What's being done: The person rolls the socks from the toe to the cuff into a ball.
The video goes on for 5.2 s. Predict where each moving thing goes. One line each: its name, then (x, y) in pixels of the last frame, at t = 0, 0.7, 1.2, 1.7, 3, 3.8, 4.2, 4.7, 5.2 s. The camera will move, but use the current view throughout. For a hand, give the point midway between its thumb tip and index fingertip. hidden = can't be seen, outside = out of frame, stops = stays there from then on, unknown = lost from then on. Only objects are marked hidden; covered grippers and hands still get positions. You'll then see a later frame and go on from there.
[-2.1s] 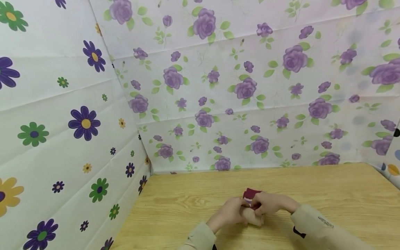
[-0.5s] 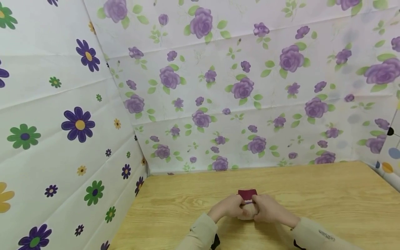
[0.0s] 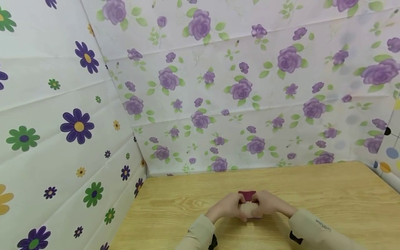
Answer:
right hand: (252, 210) (251, 209) (249, 206) (249, 210) (253, 203) (246, 202) (247, 202) (247, 202) (248, 205)

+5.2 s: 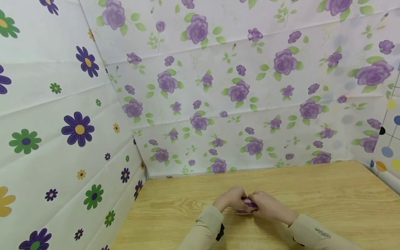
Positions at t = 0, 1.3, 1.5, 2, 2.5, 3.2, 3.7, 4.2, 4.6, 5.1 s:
maroon and purple striped socks: (249, 204) (251, 204) (251, 204) (251, 204) (250, 204) (253, 209) (251, 209) (249, 207) (249, 200) (249, 192)
left hand: (245, 207) (244, 205) (246, 207) (245, 206) (245, 205) (245, 212) (246, 213) (245, 207) (244, 197) (242, 185)
right hand: (247, 205) (249, 205) (250, 205) (249, 204) (249, 204) (251, 209) (251, 211) (248, 212) (245, 204) (243, 195)

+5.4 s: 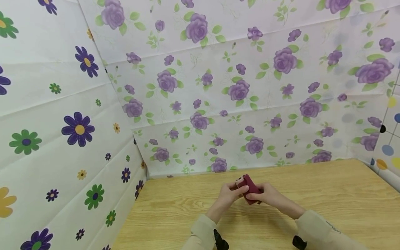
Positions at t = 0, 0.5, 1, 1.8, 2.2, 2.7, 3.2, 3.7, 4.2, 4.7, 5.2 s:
maroon and purple striped socks: (249, 189) (249, 193) (249, 193) (247, 194) (248, 193) (248, 195) (252, 201) (251, 202) (245, 200) (244, 198) (235, 177)
left hand: (244, 183) (244, 185) (240, 184) (242, 186) (241, 186) (242, 190) (248, 199) (249, 196) (241, 190) (241, 192) (228, 172)
right hand: (243, 192) (246, 180) (247, 182) (247, 183) (248, 179) (250, 178) (246, 180) (246, 185) (245, 184) (247, 181) (243, 184)

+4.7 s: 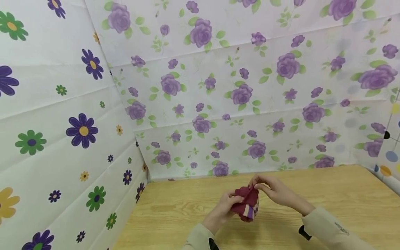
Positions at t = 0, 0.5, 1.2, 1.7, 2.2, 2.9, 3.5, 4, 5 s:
maroon and purple striped socks: (246, 203) (237, 181) (239, 178) (243, 181) (243, 188) (247, 188) (239, 184) (239, 183) (247, 193)
left hand: (243, 196) (231, 176) (230, 174) (236, 175) (242, 180) (245, 179) (235, 176) (237, 175) (243, 191)
right hand: (250, 185) (246, 188) (243, 180) (248, 178) (247, 176) (248, 175) (246, 186) stops

